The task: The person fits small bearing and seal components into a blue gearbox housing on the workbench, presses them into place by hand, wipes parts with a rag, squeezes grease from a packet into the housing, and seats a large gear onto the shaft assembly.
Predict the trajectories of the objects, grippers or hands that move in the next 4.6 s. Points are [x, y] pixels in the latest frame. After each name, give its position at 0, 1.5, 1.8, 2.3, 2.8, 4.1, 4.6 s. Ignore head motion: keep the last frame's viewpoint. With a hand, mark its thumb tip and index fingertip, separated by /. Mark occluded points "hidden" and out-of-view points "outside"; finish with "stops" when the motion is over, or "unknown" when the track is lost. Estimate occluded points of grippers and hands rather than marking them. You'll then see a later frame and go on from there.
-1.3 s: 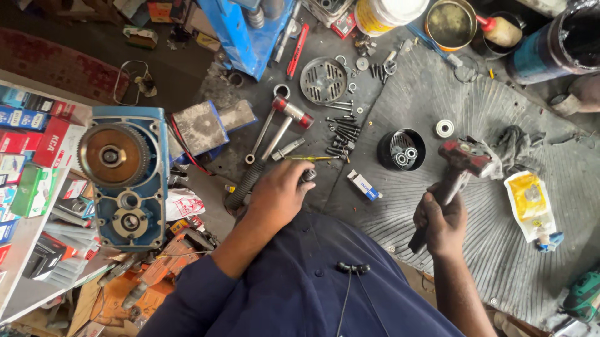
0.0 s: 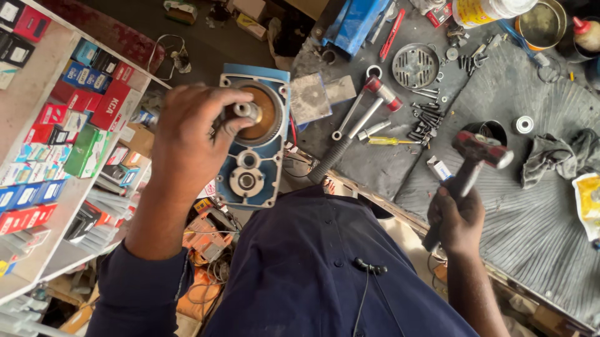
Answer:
red-headed hammer with dark metal handle: [464, 180] [499, 215] [506, 212] [520, 199] stops
short silver socket: [247, 111] [364, 191] [407, 158] hidden hidden hidden hidden
left hand: [253, 120]/[244, 97] [373, 201]/[382, 181] [412, 170]/[414, 144] [438, 55]/[448, 42] outside [467, 6]/[470, 2] [459, 23]/[463, 25]
right hand: [440, 192]/[444, 186] [488, 225]/[508, 224] [504, 204]/[543, 193] [495, 143]/[524, 121] [480, 130]/[530, 97] [475, 132]/[516, 103] [476, 133]/[517, 104]

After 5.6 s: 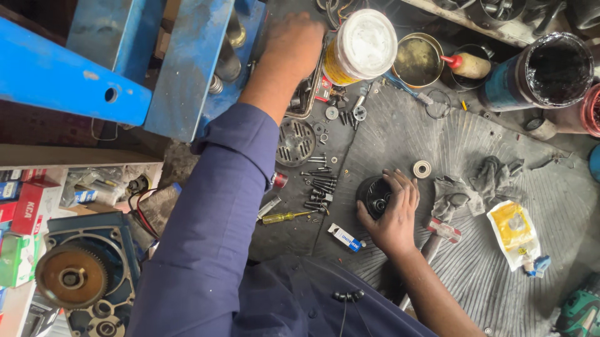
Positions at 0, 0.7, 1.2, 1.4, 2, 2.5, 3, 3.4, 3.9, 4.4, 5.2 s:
dark metal sleeve tube: hidden [336, 179] [260, 295] outside [10, 330] outside outside [197, 324] [268, 161] hidden hidden
left hand: [318, 33]/[322, 26] [343, 182]/[330, 158] [274, 297]/[268, 283] [163, 336]/[135, 336] [44, 320]/outside [19, 321]/outside outside [209, 330]/[186, 280] [219, 313]/[196, 275] [222, 326]/[221, 304] outside/[174, 332]
right hand: [361, 204]/[386, 176] [361, 208]/[388, 181] [361, 208]/[385, 184] [359, 205]/[382, 185] [346, 208]/[369, 188] [336, 209]/[355, 190] [340, 209]/[362, 187] [244, 318]/[234, 305] [265, 174]/[255, 163] [275, 125]/[246, 96] outside

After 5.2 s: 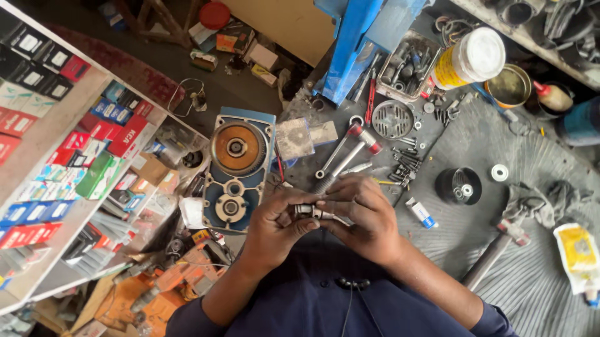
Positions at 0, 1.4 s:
red-headed hammer with dark metal handle: [492, 253] [471, 260]
short silver socket: [307, 212] [217, 149]
left hand: [316, 222]/[317, 196] [215, 156]/[217, 137]
right hand: [319, 221]/[322, 204] [469, 228]/[492, 236]

